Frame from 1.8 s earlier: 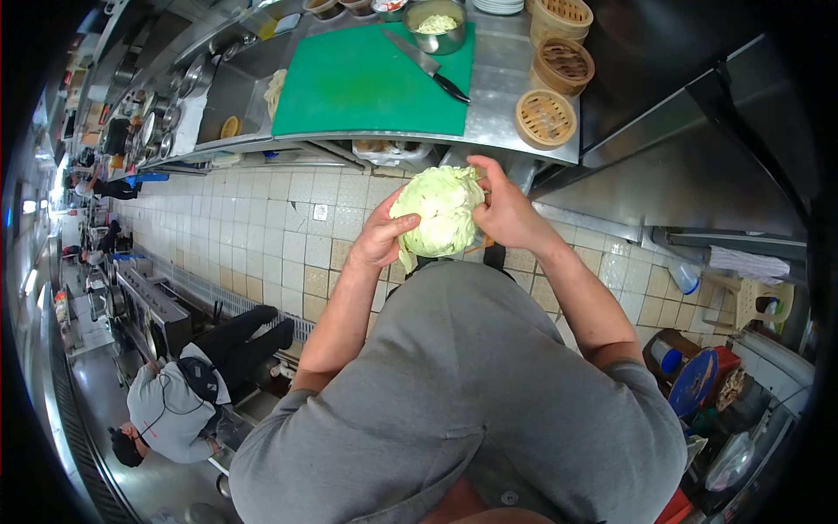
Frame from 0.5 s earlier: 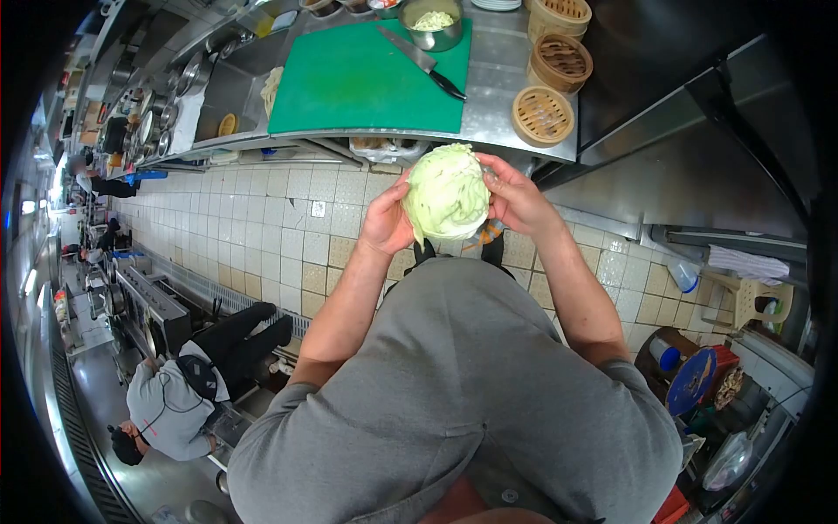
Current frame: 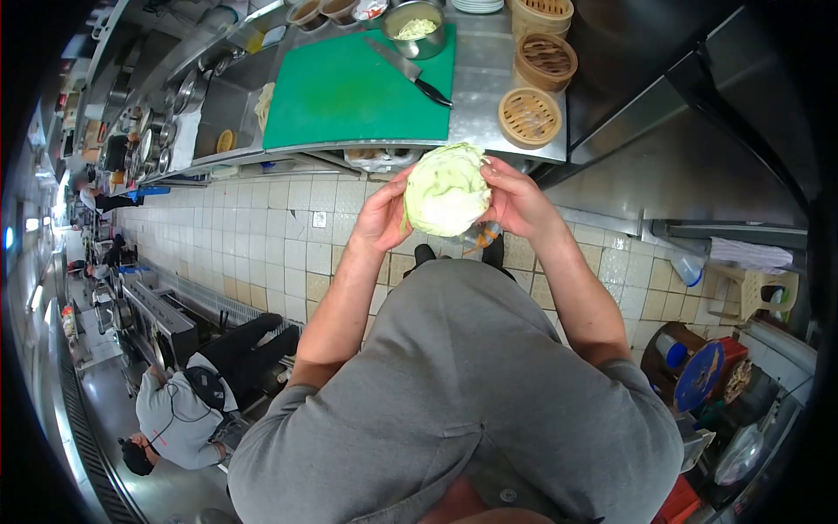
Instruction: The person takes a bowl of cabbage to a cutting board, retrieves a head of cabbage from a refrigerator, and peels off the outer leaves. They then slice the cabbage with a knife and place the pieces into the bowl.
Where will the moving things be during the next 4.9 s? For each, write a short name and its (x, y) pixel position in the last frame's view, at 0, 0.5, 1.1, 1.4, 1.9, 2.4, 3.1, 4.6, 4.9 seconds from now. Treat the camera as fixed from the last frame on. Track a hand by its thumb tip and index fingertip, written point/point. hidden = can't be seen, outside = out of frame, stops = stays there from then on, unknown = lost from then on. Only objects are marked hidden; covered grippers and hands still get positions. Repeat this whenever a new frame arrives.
pale green cabbage: (446, 190) (398, 176) (298, 143) (297, 116) (312, 100) (312, 100) (315, 95) stops
black-handled chef's knife: (410, 71) (410, 71) (410, 71) (410, 71) (403, 64) (391, 80) (362, 87) (308, 100) (308, 100)
left hand: (402, 178)/(428, 159) (355, 172)/(391, 153) (269, 147)/(284, 127) (276, 116)/(280, 106) (284, 118)/(283, 106) (304, 91)/(310, 70) (300, 101)/(302, 76) (294, 98)/(296, 83) (295, 98)/(297, 84)
right hand: (490, 163)/(468, 153) (438, 160)/(423, 147) (343, 169)/(340, 146) (386, 162)/(377, 151) (411, 82)/(417, 69) (392, 107)/(402, 88) (361, 107)/(368, 100) (308, 128)/(317, 126) (310, 130)/(317, 124)

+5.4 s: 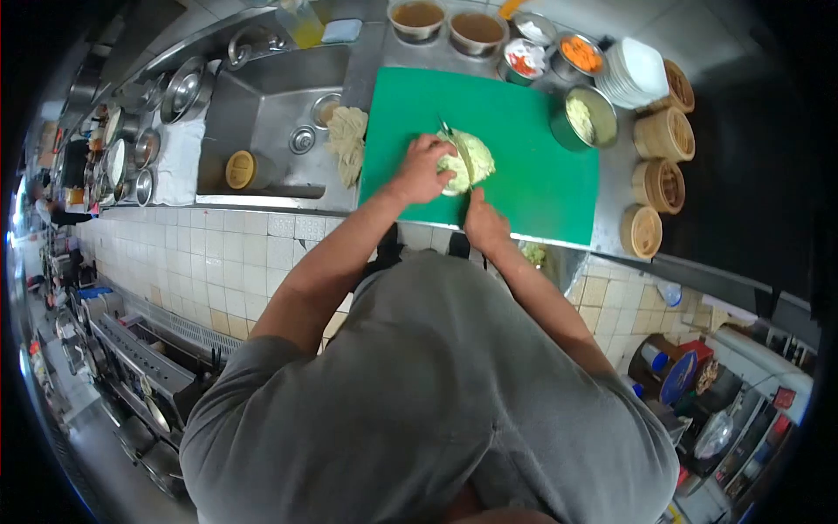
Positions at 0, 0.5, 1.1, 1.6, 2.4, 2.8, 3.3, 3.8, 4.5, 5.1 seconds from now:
pale green cabbage: (461, 162) (441, 169) (424, 165) (434, 163) (397, 142) (421, 163) (422, 168) (426, 169) stops
black-handled chef's knife: (462, 161) (498, 165) (475, 175) (469, 189) (526, 161) (560, 167) (560, 167) (559, 161) (459, 178) (438, 156)
cabbage core piece: hidden hidden hidden hidden (462, 160) (462, 160) (510, 219) hidden hidden hidden
left hand: (451, 166)/(453, 143) (453, 148)/(429, 127) (410, 173)/(403, 145) (435, 173)/(419, 151) (404, 161)/(397, 143) (428, 204)/(446, 196) (421, 169)/(426, 150) (426, 165)/(432, 150) (429, 157)/(432, 148) (428, 156)/(432, 146)
right hand: (476, 204)/(479, 199) (509, 208)/(513, 202) (493, 220)/(498, 214) (499, 235)/(499, 214) (527, 199)/(533, 182) (526, 183)/(527, 165) (516, 224)/(518, 216) (568, 210)/(580, 193) (484, 231)/(489, 227) (463, 206)/(463, 197)

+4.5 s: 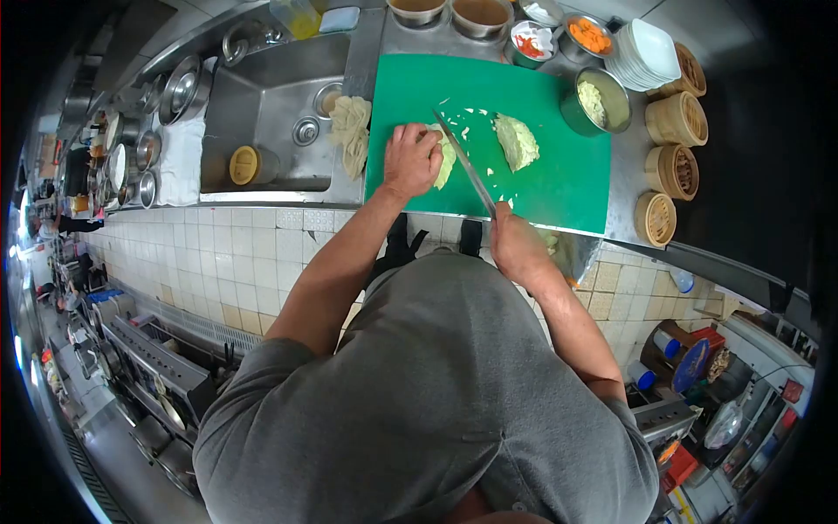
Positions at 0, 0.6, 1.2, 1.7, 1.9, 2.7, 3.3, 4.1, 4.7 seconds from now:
black-handled chef's knife: (469, 166) (445, 144) (465, 173) (467, 175) (464, 172) (458, 142) (460, 163) (456, 164) (437, 145)
left hand: (436, 145)/(439, 136) (436, 144)/(439, 134) (433, 142)/(434, 135) (432, 142)/(433, 135) (433, 142)/(434, 135) (431, 143)/(430, 135) (428, 144)/(420, 129) stops
right hand: (496, 221)/(501, 217) (474, 195)/(473, 185) (504, 230)/(508, 222) (505, 233)/(511, 229) (499, 226)/(501, 218) (491, 203)/(494, 195) (498, 229)/(498, 219) (497, 226)/(501, 217) (465, 189)/(464, 180)

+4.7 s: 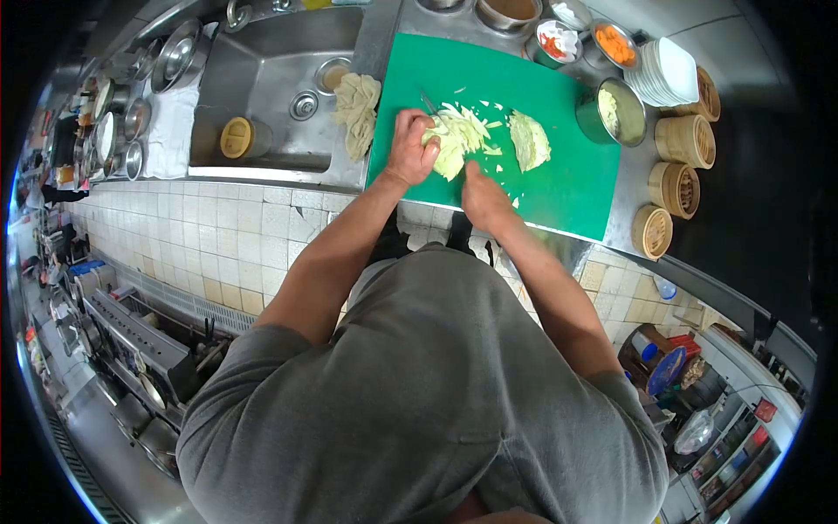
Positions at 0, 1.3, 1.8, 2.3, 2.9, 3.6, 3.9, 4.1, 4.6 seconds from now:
black-handled chef's knife: (452, 138) (460, 143) (465, 164) (450, 145) (467, 144) (445, 141) (441, 135) (454, 137) (460, 167)
right hand: (474, 185)/(474, 175) (485, 196)/(485, 187) (500, 231)/(507, 227) (471, 191)/(471, 181) (498, 201)/(501, 194) (468, 186)/(467, 176) (466, 181)/(469, 174) (487, 201)/(490, 192) (500, 230)/(498, 217)

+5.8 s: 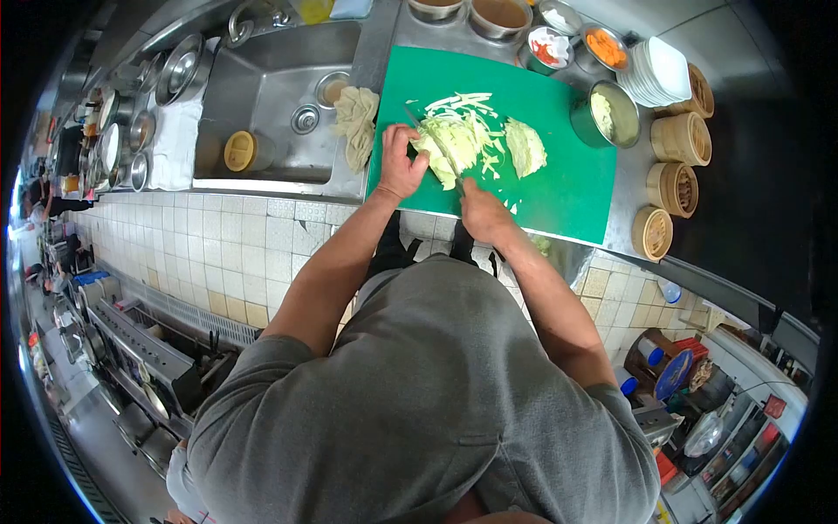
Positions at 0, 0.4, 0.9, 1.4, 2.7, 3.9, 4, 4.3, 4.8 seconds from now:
black-handled chef's knife: (440, 149) (450, 164) (451, 165) (433, 151) (445, 171) (437, 162) (438, 163) (436, 162) (436, 143)
left hand: (424, 149)/(416, 133) (423, 146)/(418, 132) (422, 146)/(419, 131) (425, 150)/(421, 136) (424, 153)/(417, 139) (421, 154)/(414, 141) (422, 154)/(415, 141) (420, 152)/(414, 140) (406, 158)/(396, 141)
right hand: (465, 198)/(470, 191) (488, 220)/(488, 209) (490, 226)/(487, 215) (462, 198)/(460, 189) (482, 228)/(482, 217) (471, 212)/(470, 203) (471, 212)/(470, 203) (470, 210)/(469, 201) (460, 190)/(465, 184)

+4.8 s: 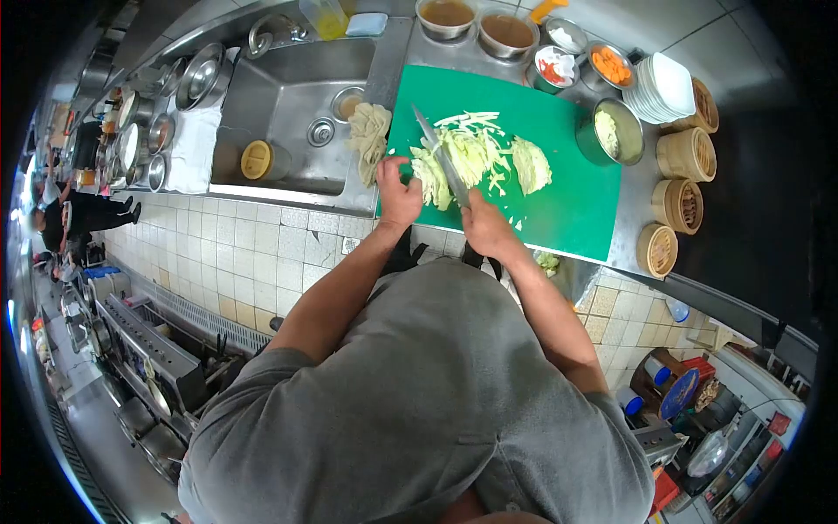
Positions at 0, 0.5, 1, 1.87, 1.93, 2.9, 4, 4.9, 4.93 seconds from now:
pale green cabbage: (427, 177) (436, 163) (418, 179) (425, 171) (426, 171) (432, 172) (432, 176) (445, 167) (456, 165)
black-handled chef's knife: (444, 160) (476, 166) (491, 164) (568, 171) (568, 169) (465, 172) (448, 183) (502, 188) (517, 193)
left hand: (415, 174)/(406, 157) (436, 173)/(423, 139) (418, 161)/(409, 134) (419, 163)/(405, 139) (419, 163)/(405, 139) (421, 164)/(418, 150) (433, 165)/(433, 162) (449, 163)/(451, 152) (459, 162)/(463, 151)
right hand: (466, 206)/(471, 200) (498, 212)/(504, 205) (518, 213)/(523, 209) (576, 210)/(583, 199) (576, 209)/(583, 198) (494, 230)/(498, 222) (474, 237)/(476, 229) (524, 253)/(528, 245) (535, 258)/(539, 250)

